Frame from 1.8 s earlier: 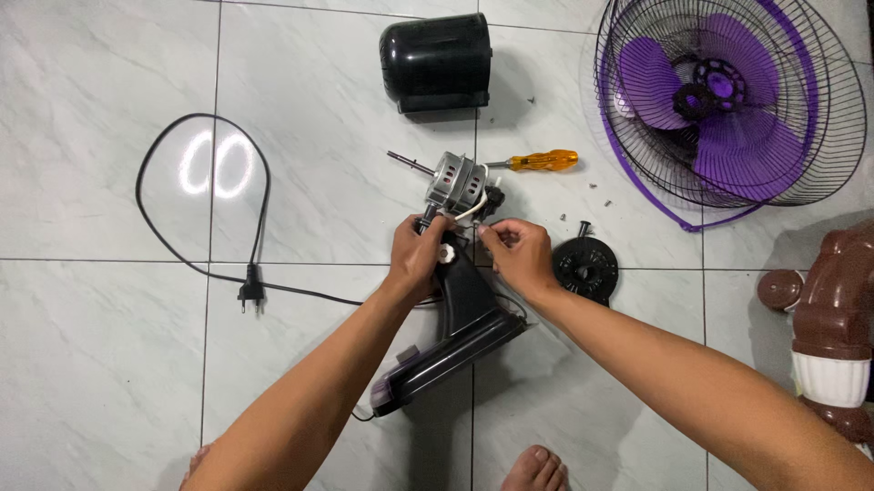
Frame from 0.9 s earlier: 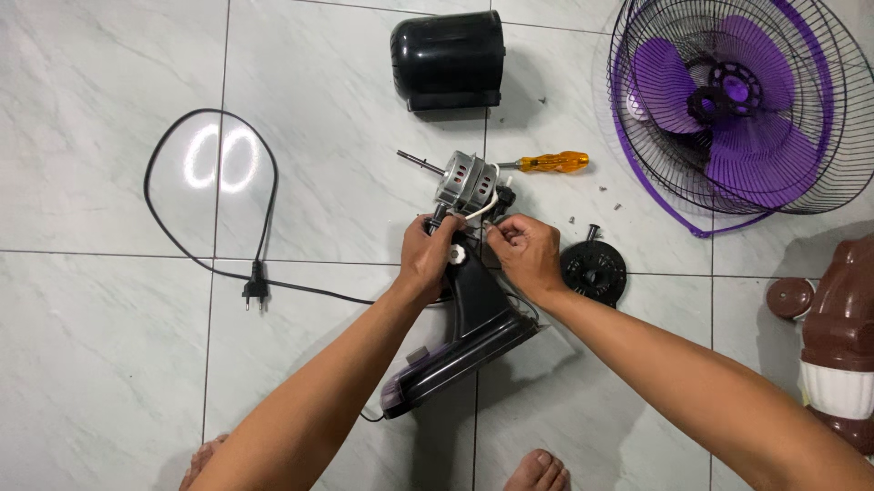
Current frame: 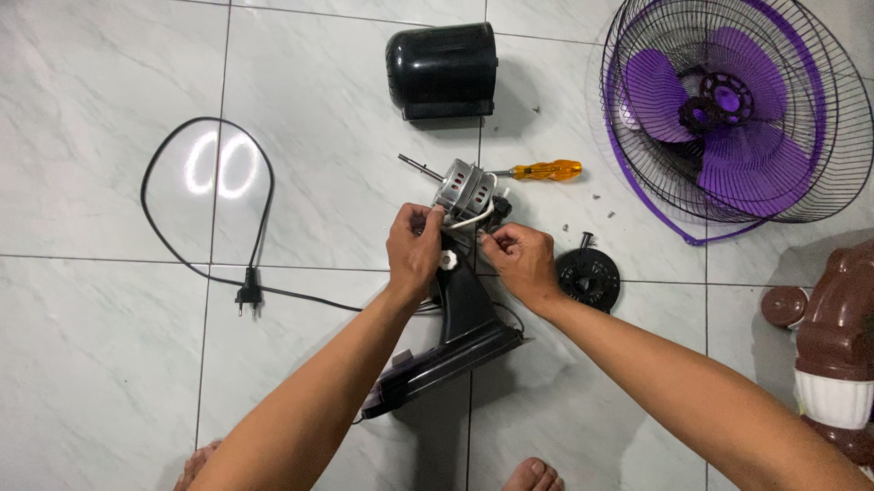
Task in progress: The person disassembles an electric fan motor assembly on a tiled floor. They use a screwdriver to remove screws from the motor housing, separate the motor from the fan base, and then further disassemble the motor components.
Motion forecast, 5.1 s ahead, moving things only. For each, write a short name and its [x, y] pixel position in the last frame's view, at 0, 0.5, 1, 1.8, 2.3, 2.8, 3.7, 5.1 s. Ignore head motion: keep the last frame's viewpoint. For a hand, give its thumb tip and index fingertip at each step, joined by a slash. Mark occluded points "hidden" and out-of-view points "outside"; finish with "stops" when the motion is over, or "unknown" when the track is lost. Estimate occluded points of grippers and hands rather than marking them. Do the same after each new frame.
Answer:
black and purple fan base: [457, 344] [455, 343] [461, 343] [459, 342] [464, 342] [464, 342] [460, 339] [390, 336]
silver fan motor: [466, 191] [468, 189] [467, 187] [468, 188] [469, 185] [469, 184] [467, 187] [446, 202]
left hand: [441, 207]/[438, 221] [441, 206]/[437, 220] [441, 204]/[438, 221] [442, 204]/[439, 220] [441, 203]/[439, 224] [444, 203]/[441, 225] [467, 236]/[436, 218] [410, 247]/[406, 243]
right hand: [482, 239]/[489, 247] [484, 235]/[493, 244] [485, 231]/[489, 240] [487, 244]/[494, 242] [488, 233]/[495, 236] [487, 233]/[497, 240] [490, 234]/[494, 238] [511, 181]/[509, 181]

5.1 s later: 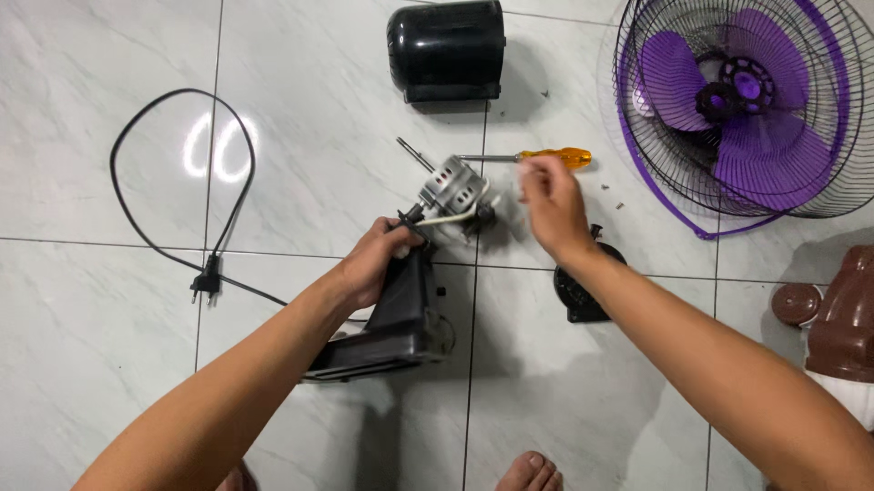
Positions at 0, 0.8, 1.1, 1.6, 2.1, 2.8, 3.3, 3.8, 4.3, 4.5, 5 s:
black and purple fan base: [396, 325] [444, 325] [467, 312] [491, 309] [483, 311] stops
silver fan motor: [455, 188] [441, 156] stops
left hand: [417, 234]/[413, 231] [427, 208]/[450, 217] [439, 212]/[458, 222] [452, 216]/[413, 217] [466, 194]/[502, 148] [476, 192]/[495, 165] [488, 184]/[499, 167] [474, 207]/[499, 166] [467, 215]/[503, 170] [470, 209]/[502, 167] [478, 195]/[500, 167]
right hand: [522, 167]/[519, 167] [490, 197]/[494, 194] [487, 194]/[490, 190] [490, 195]/[492, 191] [481, 206]/[481, 198] [487, 201]/[486, 196] [489, 205]/[487, 198] [483, 205]/[487, 193] [480, 201]/[486, 193] [484, 206]/[495, 202] [485, 208]/[491, 204]

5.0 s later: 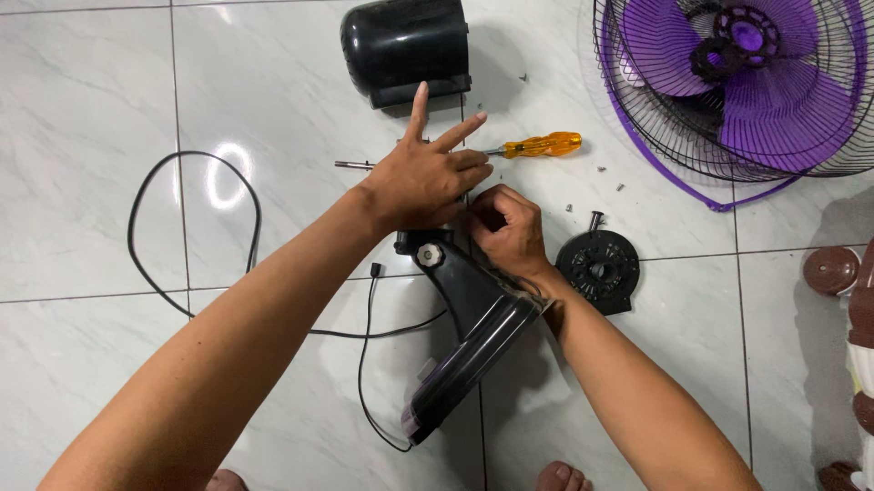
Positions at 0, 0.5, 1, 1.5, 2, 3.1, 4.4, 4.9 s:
silver fan motor: [419, 168] [418, 167] [423, 169] [435, 178] [430, 167] stops
orange-handled screwdriver: [538, 146] [538, 146] [538, 146] [519, 156] [526, 151] [539, 185] [598, 155] [560, 170]
left hand: [461, 204]/[481, 172] [468, 205]/[482, 172] [465, 201]/[485, 173] [452, 205]/[477, 157] [480, 147]/[477, 118] [444, 176]/[441, 167] [517, 194]/[513, 176] [477, 248]/[432, 212]
right hand: [470, 216]/[476, 212] [470, 214]/[472, 207] [472, 215]/[477, 210] [517, 173]/[509, 144] [517, 164]/[513, 144] [514, 200]/[510, 170] [576, 171]/[574, 147] [523, 186]/[534, 167]

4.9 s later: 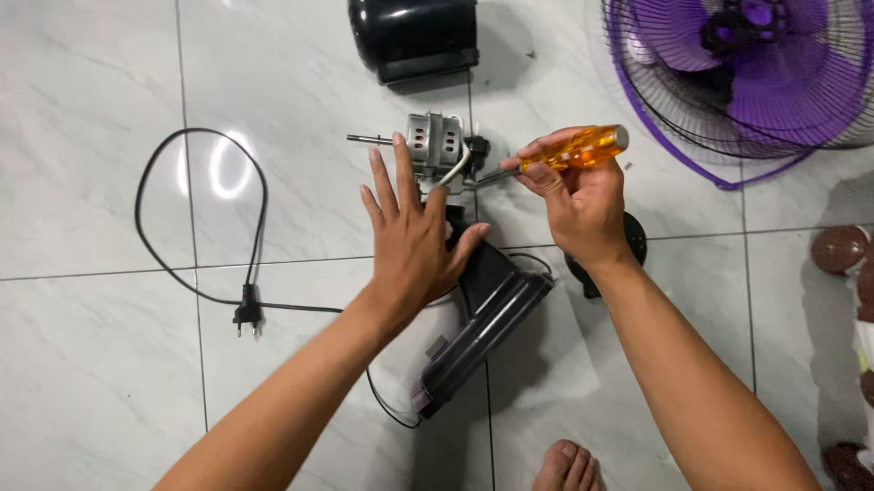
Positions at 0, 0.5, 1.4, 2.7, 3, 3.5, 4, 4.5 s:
orange-handled screwdriver: [567, 153] [549, 154] [506, 157] [555, 170] [555, 154] [539, 163] [604, 128] [610, 124]
left hand: [483, 230]/[439, 194] [479, 226]/[454, 195] [479, 219]/[456, 199] [475, 204]/[460, 210] [469, 207]/[459, 209] [468, 200]/[457, 202] [480, 222]/[464, 198] [460, 212]/[427, 180]
right hand: [532, 165]/[542, 147] [506, 167]/[526, 147] [465, 169]/[492, 149] [506, 174]/[536, 165] [506, 163]/[526, 158] [496, 169]/[522, 164] [574, 126]/[584, 123] [611, 123]/[624, 121]

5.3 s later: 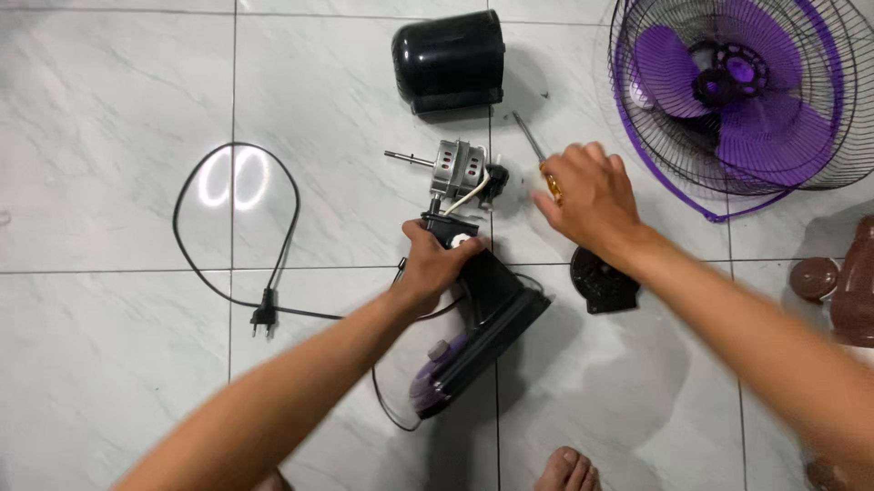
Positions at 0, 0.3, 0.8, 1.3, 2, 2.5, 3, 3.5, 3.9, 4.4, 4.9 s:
black and purple fan base: [479, 325] [438, 344] [416, 352] [383, 346] [334, 337] [323, 330] [339, 337] [352, 305] [334, 256] [333, 242] [331, 244]
silver fan motor: [460, 169] [446, 189] [440, 195] [448, 210] [438, 213] [474, 199] [469, 215] [458, 228] [455, 221] [459, 213] [460, 212]
orange-handled screwdriver: [554, 185] [511, 166] stops
left hand: [480, 239]/[439, 228] [450, 260]/[412, 243] [444, 275]/[415, 240] [433, 281]/[412, 236] [403, 297]/[397, 237] [392, 294]/[391, 232] [404, 283]/[385, 221] [414, 281]/[389, 205] [405, 278]/[386, 207] [399, 274]/[384, 199] [401, 283]/[388, 195]
right hand: [536, 198]/[548, 175] [511, 221]/[515, 190] [426, 224]/[441, 159] [435, 213]/[452, 197] [447, 237]/[450, 184] [481, 216]/[487, 166] [470, 200]/[484, 200] [471, 206]/[474, 220] [467, 202]/[474, 221] [473, 188]/[481, 206] [475, 183]/[478, 204]

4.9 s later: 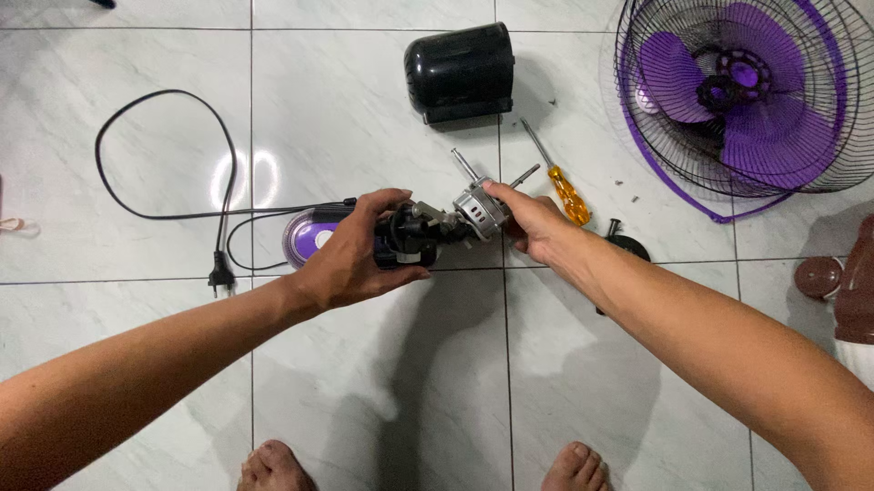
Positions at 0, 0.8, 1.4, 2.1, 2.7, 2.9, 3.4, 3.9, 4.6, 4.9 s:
black and purple fan base: [362, 240] [377, 249] [377, 249] [377, 249] [377, 249] [377, 249] [377, 249] [377, 249] [377, 249] [362, 248]
orange-handled screwdriver: [565, 191] [574, 166] [515, 178] [589, 166] [599, 158] [588, 168] [588, 165] [585, 169] [567, 188] [555, 190]
left hand: [422, 282]/[409, 196] [431, 178]/[427, 142] [484, 70]/[487, 80] [501, 130]/[503, 118] [510, 124]/[513, 110] [518, 122]/[525, 118] [526, 147]/[537, 120] [509, 128]/[505, 128] [406, 235]/[413, 155] [403, 244]/[408, 182]
right hand: [489, 186]/[491, 207] [568, 180]/[579, 156] [516, 185]/[502, 169] [570, 176]/[563, 154] [584, 169]/[566, 155] [576, 173]/[554, 163] [576, 175]/[560, 171] [578, 181]/[559, 178] [562, 209]/[544, 183] [551, 206]/[529, 181]

